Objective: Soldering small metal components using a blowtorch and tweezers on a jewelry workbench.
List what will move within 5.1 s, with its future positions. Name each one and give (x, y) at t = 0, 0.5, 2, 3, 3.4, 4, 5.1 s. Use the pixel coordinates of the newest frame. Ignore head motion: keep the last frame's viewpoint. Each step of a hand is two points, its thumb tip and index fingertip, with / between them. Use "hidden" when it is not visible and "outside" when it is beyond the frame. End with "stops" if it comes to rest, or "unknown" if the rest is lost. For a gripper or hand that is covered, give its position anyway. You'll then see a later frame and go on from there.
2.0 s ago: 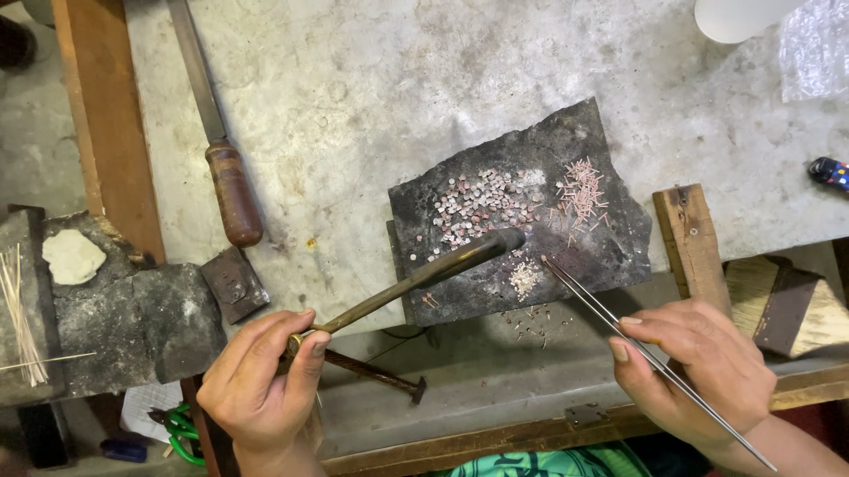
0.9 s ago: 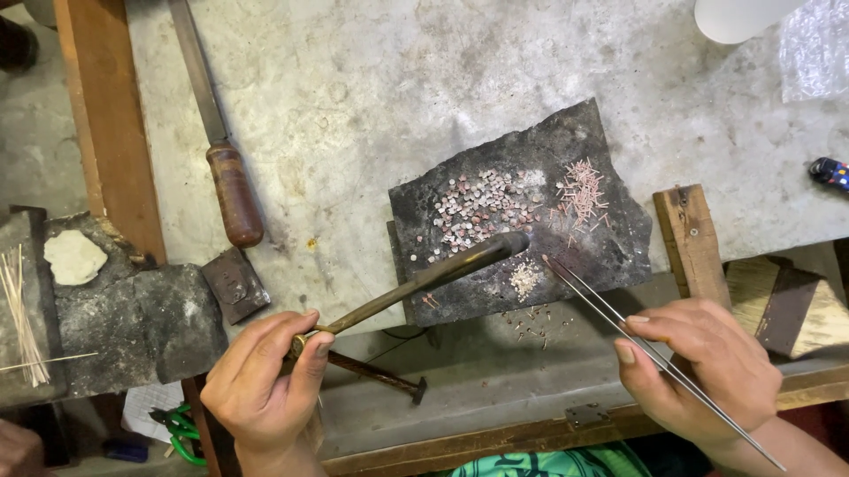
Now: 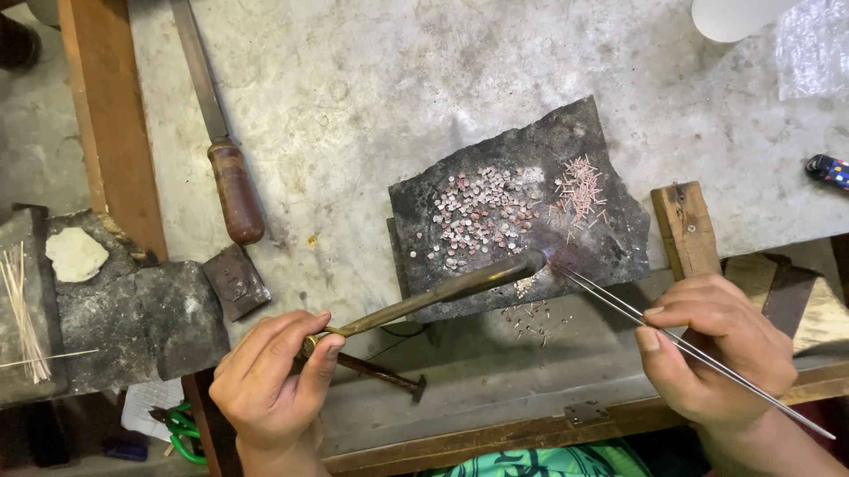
long steel tweezers: (698, 354) (695, 353) (681, 340) (679, 341) (674, 333) (677, 330) (668, 338)
right hand: (641, 323)/(654, 315) (638, 323)/(652, 314) (629, 315)/(647, 303) (628, 316)/(644, 304) (625, 310)/(643, 297) (627, 312)/(641, 294) (622, 313)/(639, 302)

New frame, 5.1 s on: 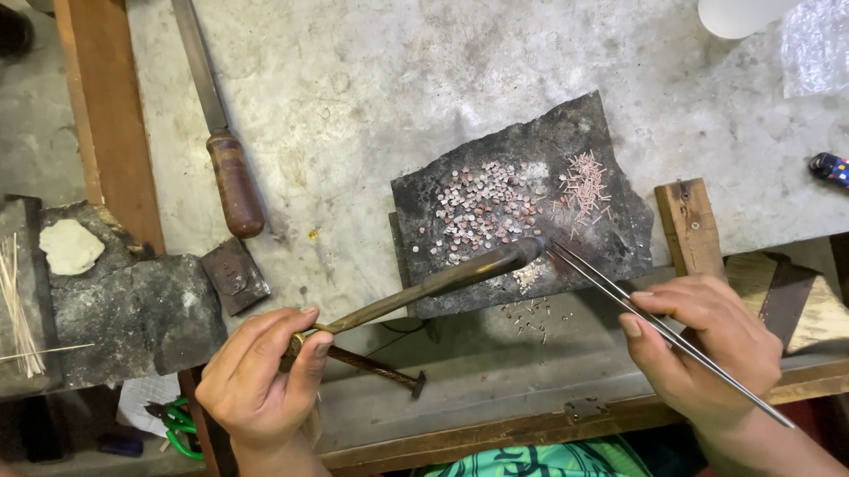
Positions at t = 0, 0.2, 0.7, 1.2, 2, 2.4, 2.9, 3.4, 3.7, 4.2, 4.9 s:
brass blowtorch: (414, 291) (414, 291) (390, 274) (390, 273) (392, 273) (391, 275) (390, 276) (394, 277) (396, 275) (395, 278) (404, 280)
long steel tweezers: (671, 335) (675, 336) (659, 318) (651, 316) (658, 314) (656, 316) (664, 320) (694, 340) (690, 339) (689, 337) (703, 341)
tiny round-headed metal stud: hidden hidden (535, 223) (535, 219) (538, 218) (537, 220) (543, 224) (547, 250) stops
left hand: (328, 331)/(312, 316) (327, 331)/(311, 316) (305, 325)/(293, 311) (304, 325)/(292, 312) (306, 326)/(293, 311) (306, 327)/(294, 311) (305, 326)/(293, 313) (311, 324)/(298, 311) (311, 325)/(298, 310) (310, 326)/(297, 311) (321, 324)/(307, 311)
right hand: (625, 310)/(642, 299) (628, 310)/(645, 298) (614, 300)/(629, 282) (607, 302)/(622, 281) (614, 298)/(628, 277) (611, 299)/(625, 280) (619, 298)/(631, 283) (637, 311)/(646, 299) (633, 313)/(643, 300) (631, 310)/(643, 297) (640, 311)/(652, 296)

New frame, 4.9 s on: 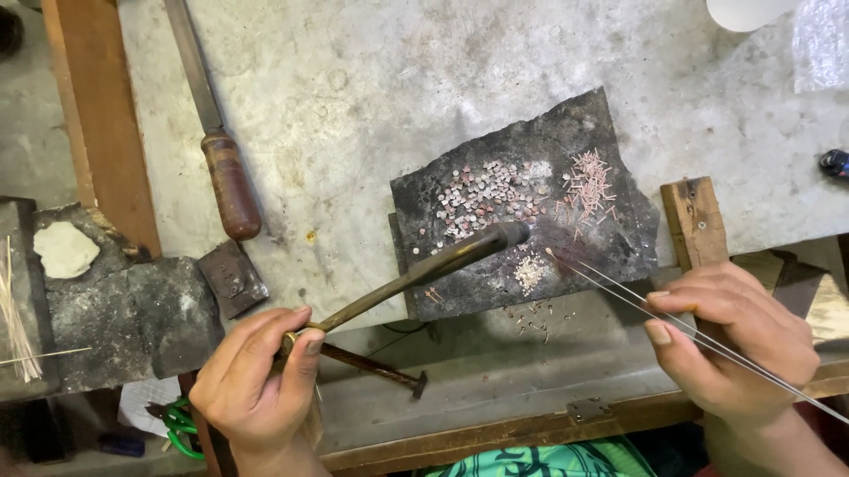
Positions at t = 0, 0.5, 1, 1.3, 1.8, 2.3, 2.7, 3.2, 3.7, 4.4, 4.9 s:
brass blowtorch: (403, 282) (419, 291) stops
long steel tweezers: (710, 343) (693, 335) (694, 334) (695, 334) (705, 336) stops
left hand: (319, 328)/(305, 315) (339, 331)/(323, 320) stops

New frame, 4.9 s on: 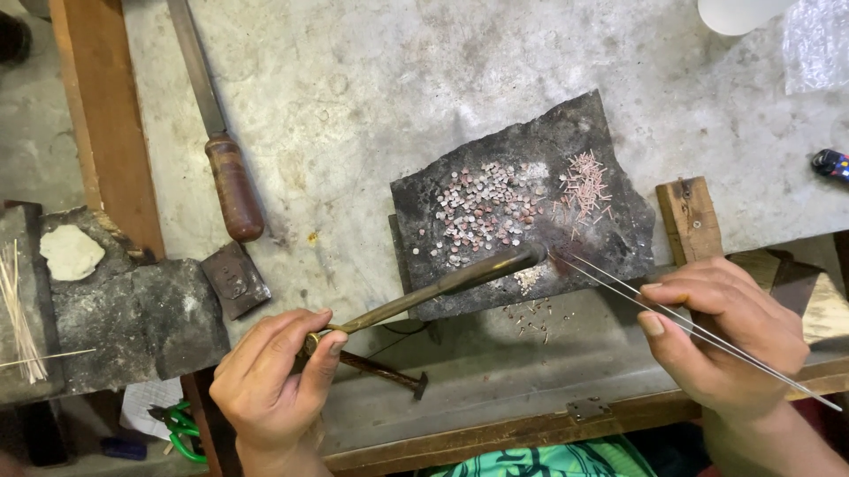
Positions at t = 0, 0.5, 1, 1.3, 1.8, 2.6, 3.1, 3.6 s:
brass blowtorch: (423, 294) (430, 298) (433, 301) (432, 299) (436, 299) (442, 303) (422, 297) (425, 293)
long steel tweezers: (702, 333) (712, 325) stops
left hand: (342, 332)/(325, 319) (350, 335)/(334, 319) (351, 335)/(338, 320) (350, 333)/(337, 318) (354, 333)/(341, 318) (356, 335)/(344, 316) (337, 333)/(329, 316) (345, 332)/(335, 316)
right hand: (639, 307)/(654, 290) (659, 303)/(669, 288) (663, 301)/(671, 287) stops

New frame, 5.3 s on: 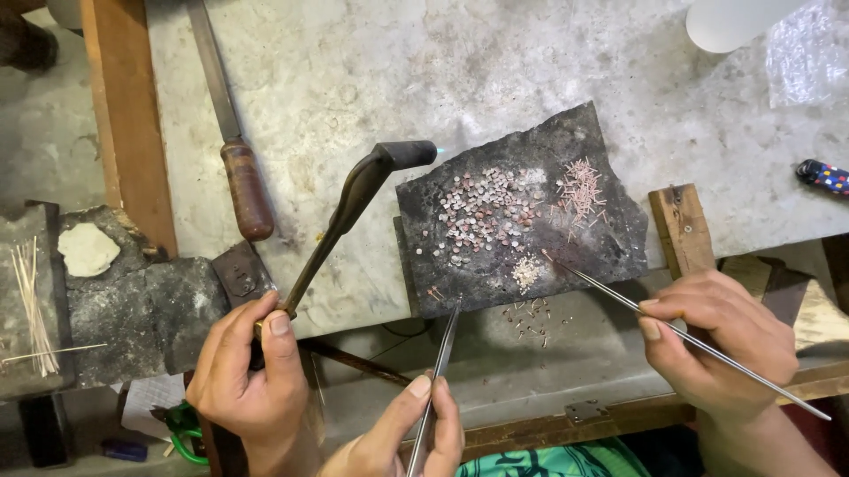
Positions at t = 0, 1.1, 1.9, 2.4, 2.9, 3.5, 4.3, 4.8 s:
brass blowtorch: (332, 236) (340, 238) (355, 247) (355, 245) (353, 245) stops
long steel tweezers: (692, 341) (676, 347) (669, 343) (706, 350) (714, 388) (714, 406) (664, 421) (654, 400)
tiny round-headed metal stud: (545, 253) (545, 253) (539, 252) (553, 267) (557, 324) (567, 320) stops
left hand: (432, 409)/(437, 393) (280, 310)/(278, 295) (285, 314)/(284, 301) stops
right hand: (640, 311)/(651, 306) (630, 321)/(639, 316) (620, 315)/(631, 308) (654, 324)/(663, 314) (665, 374)/(670, 361) (660, 394)/(667, 384) (624, 409)/(628, 410) (619, 393)/(625, 382)

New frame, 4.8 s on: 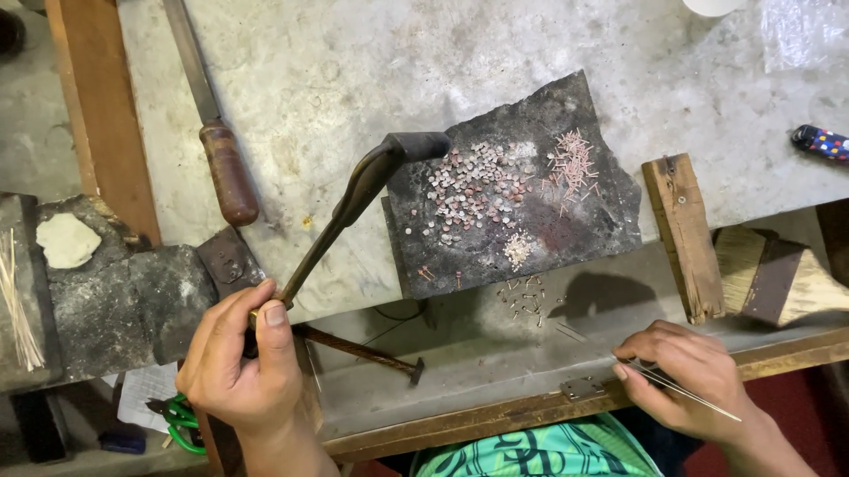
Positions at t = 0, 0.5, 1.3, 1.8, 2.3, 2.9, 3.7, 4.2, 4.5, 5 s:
brass blowtorch: (333, 228) (335, 228) (346, 226) (383, 245) (381, 244) (381, 244) (413, 258) (436, 276) (438, 275) (421, 269)
long steel tweezers: (649, 374) (652, 373) (716, 342) (703, 296) (715, 325) (668, 309) (694, 313) (686, 310) (697, 312) (688, 310)
left hand: (269, 302)/(269, 287) (270, 301)/(269, 287) (270, 301)/(273, 288) (302, 298)/(299, 286) (302, 298)/(296, 287) (304, 297)/(296, 284) (329, 300)/(324, 288) (357, 306)/(348, 293) (357, 305)/(349, 292) (338, 305)/(331, 291)
right hand: (614, 368)/(620, 357) (619, 367)/(624, 356) (677, 339)/(680, 311) (650, 278)/(670, 268) (648, 296)/(659, 286) (610, 295)/(623, 279) (642, 288)/(654, 279) (634, 287)/(649, 278) (644, 288)/(660, 278) (637, 288)/(651, 279)

